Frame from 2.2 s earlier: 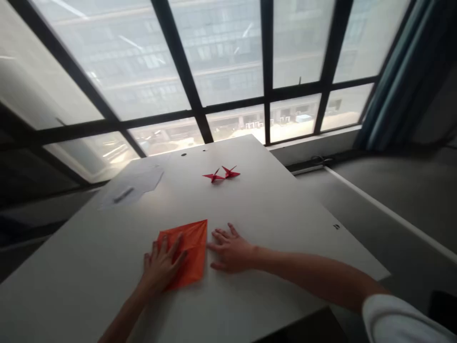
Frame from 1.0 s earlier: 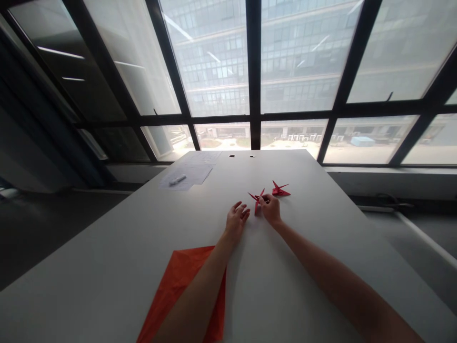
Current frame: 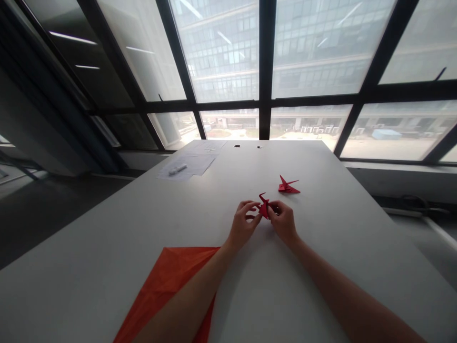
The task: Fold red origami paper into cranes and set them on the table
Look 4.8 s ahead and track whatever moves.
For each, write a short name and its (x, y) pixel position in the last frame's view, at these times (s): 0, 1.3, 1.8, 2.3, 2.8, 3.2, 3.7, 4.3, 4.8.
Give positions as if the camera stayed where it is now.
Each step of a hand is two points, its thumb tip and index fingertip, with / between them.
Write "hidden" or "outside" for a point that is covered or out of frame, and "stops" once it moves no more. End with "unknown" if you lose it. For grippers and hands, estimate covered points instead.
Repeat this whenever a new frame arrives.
red origami paper crane: (264, 208) (264, 205) (260, 210) (256, 210) (259, 207) (263, 204) (259, 207) (248, 202) (251, 201)
left hand: (263, 215)/(259, 204) (255, 209)/(257, 205) (255, 210)/(257, 208) (248, 204)/(249, 207) (253, 207)/(250, 198) (262, 214)/(256, 204) (256, 208)/(253, 205) (245, 203)/(243, 206) (248, 205)/(244, 208)
right hand: (267, 206)/(265, 207) (265, 209)/(266, 203) (259, 212)/(258, 211) (263, 208)/(264, 205) (266, 205)/(270, 205) (268, 204)/(273, 205) (266, 205)/(265, 206) (268, 205)/(269, 208) (254, 213)/(258, 205)

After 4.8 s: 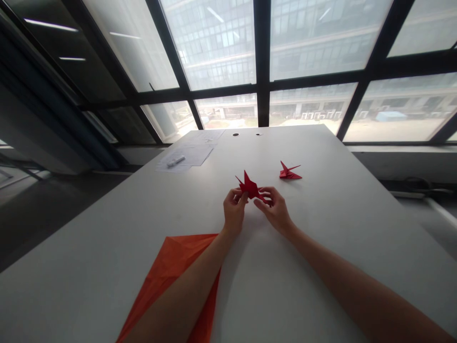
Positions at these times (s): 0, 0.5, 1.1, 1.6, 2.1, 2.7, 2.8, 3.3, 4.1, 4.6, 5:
red origami paper crane: (250, 188) (256, 195) (255, 195) (269, 188) (269, 198) (244, 192) (242, 192) (257, 199) (258, 199) (260, 194) (260, 194)
left hand: (248, 192)/(244, 196) (248, 192)/(245, 184) (247, 192)/(248, 194) (253, 200)/(253, 201) (262, 197)/(261, 204) (240, 189)/(238, 191) (237, 188)/(236, 191) (257, 197)/(253, 196) (261, 201)/(253, 197) (262, 199)/(258, 199) (257, 197)/(257, 200)
right hand: (255, 200)/(258, 192) (259, 200)/(255, 199) (260, 199)/(257, 203) (275, 187)/(272, 190) (271, 189)/(270, 192) (253, 205)/(251, 202) (252, 207)/(250, 202) (260, 196)/(262, 197) (259, 196)/(258, 199) (264, 193)/(261, 193) (264, 192)/(262, 194)

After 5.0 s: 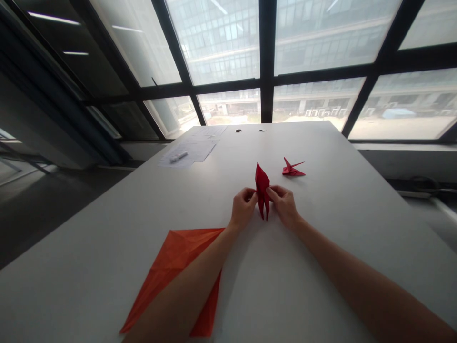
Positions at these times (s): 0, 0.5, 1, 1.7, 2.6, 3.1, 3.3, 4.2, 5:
red origami paper crane: (263, 190) (258, 191) (259, 192) (262, 193) (266, 200) (267, 203) (266, 203) (260, 195) (253, 192)
left hand: (260, 192)/(259, 195) (255, 189)/(254, 190) (253, 190)/(253, 190) (253, 191)/(252, 192) (259, 198)/(259, 193) (262, 200)/(265, 191) (262, 197)/(262, 195) (254, 193)/(251, 190) (249, 188)/(246, 190)

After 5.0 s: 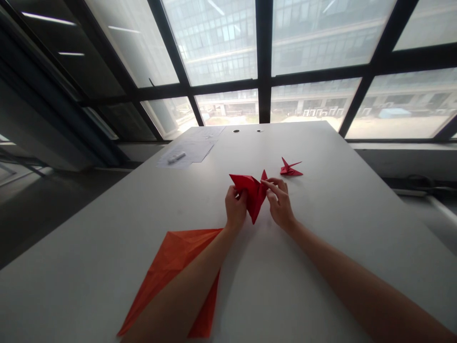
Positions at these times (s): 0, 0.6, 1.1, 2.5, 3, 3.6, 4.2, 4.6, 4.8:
red origami paper crane: (251, 192) (253, 183) (266, 175) (258, 191) (261, 194) (265, 187) stops
left hand: (247, 189)/(245, 191) (248, 192)/(247, 190) (248, 188)/(238, 180) (255, 191)/(256, 188) (256, 194)/(258, 192) (263, 198)/(263, 198) (263, 196)/(251, 188) (251, 192)/(250, 191) (253, 193)/(248, 182)
right hand: (267, 191)/(260, 182) (269, 186)/(265, 186) (276, 182)/(271, 190) (263, 191)/(258, 193) (263, 192)/(260, 193) (267, 189)/(272, 185) (271, 185)/(267, 192) (272, 184)/(270, 188) (268, 188)/(269, 187)

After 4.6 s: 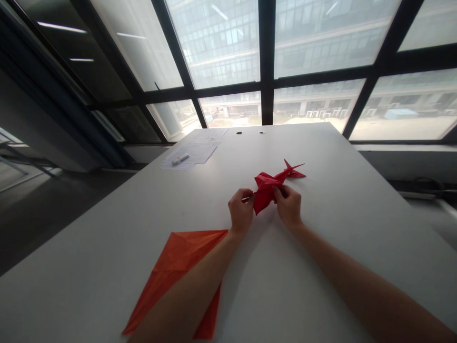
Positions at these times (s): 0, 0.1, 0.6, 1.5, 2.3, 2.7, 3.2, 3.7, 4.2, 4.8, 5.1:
red origami paper crane: (267, 189) (265, 188) (265, 188) (265, 186) (264, 189) (267, 188) (274, 189) (287, 201) (313, 234) (291, 255) (297, 245)
left hand: (254, 194)/(253, 192) (256, 195)/(251, 184) (248, 189)/(250, 190) (252, 189)/(250, 185) (254, 192)/(254, 194) (254, 191)/(251, 191) (256, 191)/(255, 189) (264, 189)/(260, 187) (295, 243)/(290, 239) (295, 262)/(288, 246) (280, 242)/(272, 228)
right hand: (275, 186)/(273, 190) (271, 189)/(272, 189) (273, 192)/(270, 189) (274, 187)/(272, 189) (265, 197)/(265, 203) (290, 179)/(281, 178) (283, 182)/(279, 184) (310, 194)/(304, 195) (332, 216)/(325, 216) (312, 248)/(304, 246) (316, 230)/(316, 245)

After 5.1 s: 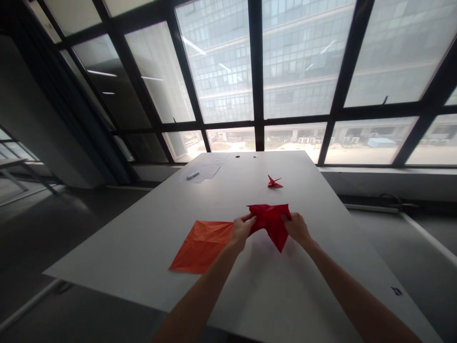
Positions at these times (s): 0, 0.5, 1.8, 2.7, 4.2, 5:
red origami paper crane: (270, 221) (267, 219) (269, 231) (210, 244) (219, 223) (219, 223)
red origami paper crane: (273, 183) (273, 183) (273, 183) (273, 183) (273, 183) (265, 190)
left hand: (259, 216)/(256, 213) (253, 218)/(250, 212) (268, 225)/(261, 211) (190, 225)/(194, 220) (243, 197)/(246, 196) (238, 202)/(239, 202)
right hand: (281, 213)/(282, 224) (279, 215)/(283, 224) (279, 217)/(281, 225) (223, 250)/(206, 244) (269, 205)/(267, 204) (268, 194)/(265, 192)

